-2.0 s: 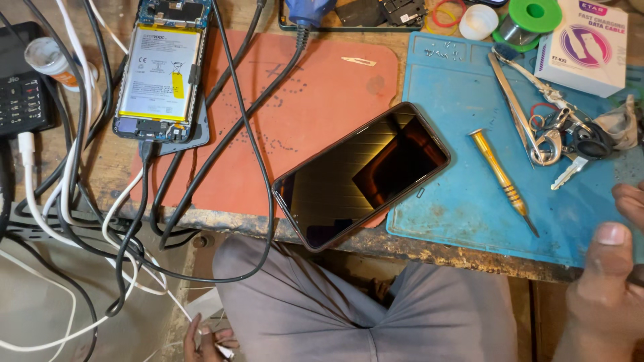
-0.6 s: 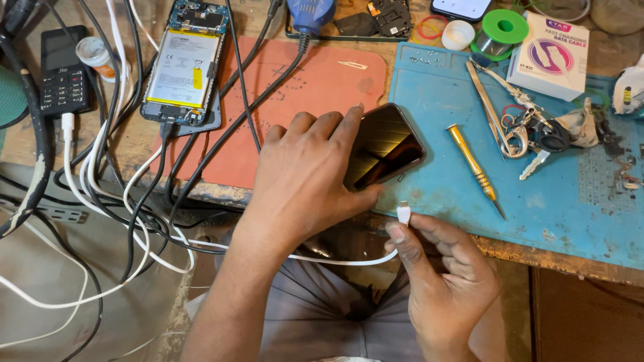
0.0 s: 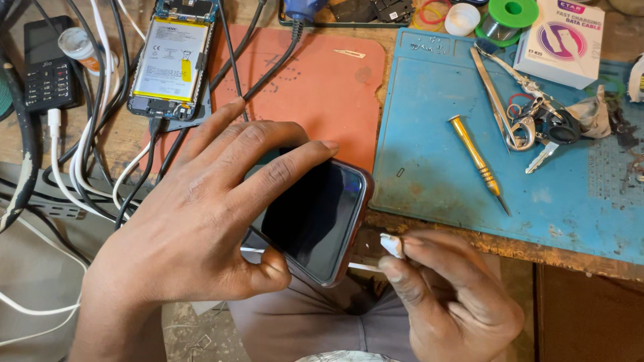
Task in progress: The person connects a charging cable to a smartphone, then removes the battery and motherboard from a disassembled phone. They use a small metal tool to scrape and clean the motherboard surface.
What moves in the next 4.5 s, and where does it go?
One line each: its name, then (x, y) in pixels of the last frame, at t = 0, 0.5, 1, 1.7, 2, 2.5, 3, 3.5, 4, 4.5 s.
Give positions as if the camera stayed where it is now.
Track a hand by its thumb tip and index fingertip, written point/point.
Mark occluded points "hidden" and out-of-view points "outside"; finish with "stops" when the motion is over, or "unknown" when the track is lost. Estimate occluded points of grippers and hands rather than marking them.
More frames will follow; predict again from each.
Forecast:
black smartphone in dark case: (300, 206) (329, 165) (333, 162) stops
white charging cable: (362, 267) (333, 262) (320, 250) (317, 252) (319, 254) (320, 257) (320, 251) (322, 249) (319, 251) (315, 258)
left hand: (274, 260)/(325, 140) (303, 188)/(377, 147) (313, 169)/(376, 150) (315, 184)/(380, 150) (316, 186)/(381, 151) (310, 199)/(385, 149) (313, 204)/(386, 149) (315, 200)/(391, 149) (321, 206)/(392, 151) (313, 203)/(390, 152)
right hand: (390, 261)/(413, 243) (407, 238)/(420, 221) (380, 238)/(389, 225) (382, 234)/(389, 219) (386, 234)/(393, 218) (386, 231)/(397, 215) (385, 229)/(396, 215) (384, 225)/(395, 211) (386, 225)/(395, 211) (383, 229)/(397, 210)

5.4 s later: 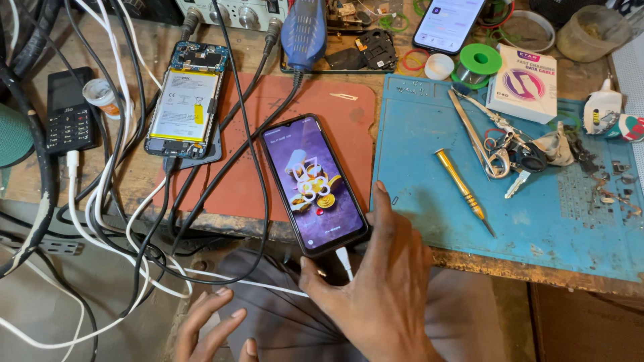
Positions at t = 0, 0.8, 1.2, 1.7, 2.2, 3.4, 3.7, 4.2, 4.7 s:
black smartphone in dark case: (315, 185) (299, 177) (299, 177) (299, 177) (299, 177) (289, 178) (286, 172) stops
disassembled phone with exposed battery: (187, 101) (187, 101) (192, 98) (191, 98) (126, 145) (203, 296) (217, 322) (360, 308) (363, 315)
left hand: (252, 331)/(240, 312) (186, 226)/(154, 202) (217, 128)/(152, 80) (219, 126)/(146, 74) (137, 191)/(139, 134) unknown
right hand: (309, 264)/(387, 186) (374, 199)/(422, 167) (366, 211)/(392, 194) (368, 212)/(391, 198) (371, 210)/(391, 199) (304, 250)/(327, 217) (297, 254)/(319, 224) (382, 286)/(392, 216) (378, 292)/(383, 250)

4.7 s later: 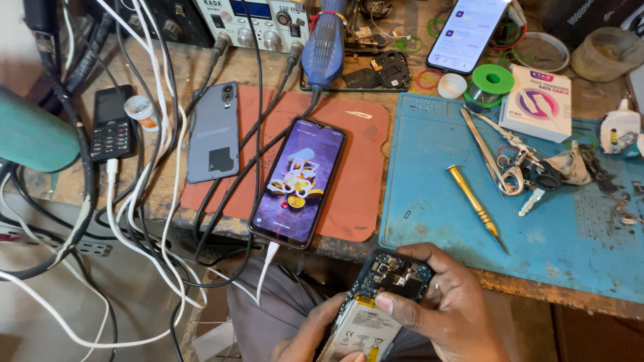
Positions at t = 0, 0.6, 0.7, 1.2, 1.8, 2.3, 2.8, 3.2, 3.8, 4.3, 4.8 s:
disassembled phone with exposed battery: (372, 322) (366, 315) (367, 314) (357, 316) (353, 312) (393, 224) (396, 228) stops
left hand: (360, 350)/(342, 294) (353, 323)/(343, 294) (352, 322)/(342, 294) (342, 322)/(339, 301) (339, 319)/(332, 289) (382, 237)/(369, 205) (387, 239)/(375, 208) stops
right hand: (388, 298)/(393, 257) (382, 298)/(393, 269) (382, 297)/(391, 269) (388, 298)/(390, 268) (383, 297)/(386, 263) (410, 200)/(409, 167) (415, 201)/(411, 176) stops

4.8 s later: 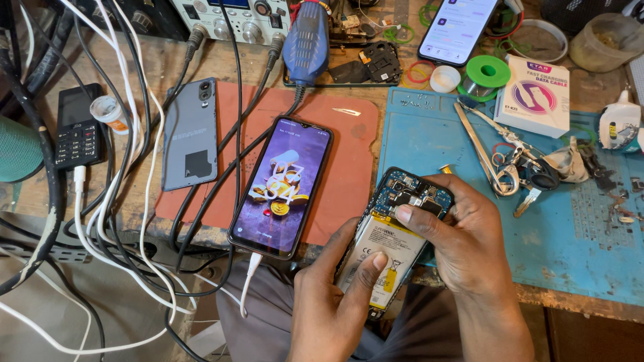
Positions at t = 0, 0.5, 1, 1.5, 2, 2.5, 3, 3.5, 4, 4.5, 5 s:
right hand: (404, 212)/(410, 185) (405, 214)/(411, 182) (428, 213)/(448, 167) (447, 286)/(473, 249) (425, 282)/(454, 233) (439, 222)/(486, 182) (416, 223)/(419, 192) (419, 222)/(428, 192) (419, 215)/(425, 192) (408, 229)/(425, 187) (418, 224)/(423, 188)

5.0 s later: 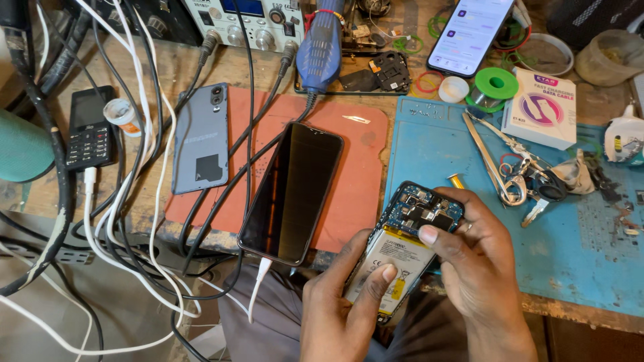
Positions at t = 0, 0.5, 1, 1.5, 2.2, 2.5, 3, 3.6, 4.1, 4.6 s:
right hand: (428, 230)/(432, 195) (422, 227)/(435, 201) (421, 228)/(436, 200) (422, 227)/(435, 201) (420, 219)/(436, 191) (416, 218)/(431, 191) (416, 223)/(425, 196) (419, 227)/(431, 198) (423, 227)/(431, 198) (426, 225)/(433, 200)

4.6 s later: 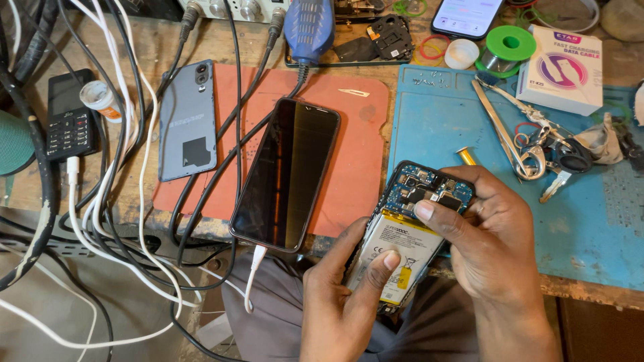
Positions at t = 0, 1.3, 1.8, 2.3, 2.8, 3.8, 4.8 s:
disassembled phone with exposed battery: (409, 238) (395, 235) (394, 236) (390, 236) (395, 235) stops
left hand: (395, 252)/(385, 222) (383, 247)/(379, 214) (382, 247)/(378, 215) (379, 248)/(372, 213) (385, 245)/(379, 213) stops
right hand: (425, 208)/(433, 180) (435, 221)/(424, 163) (423, 224)/(424, 165) (427, 227)/(416, 183) (433, 218)/(429, 181) (398, 214)/(415, 170) (396, 210)/(413, 178)

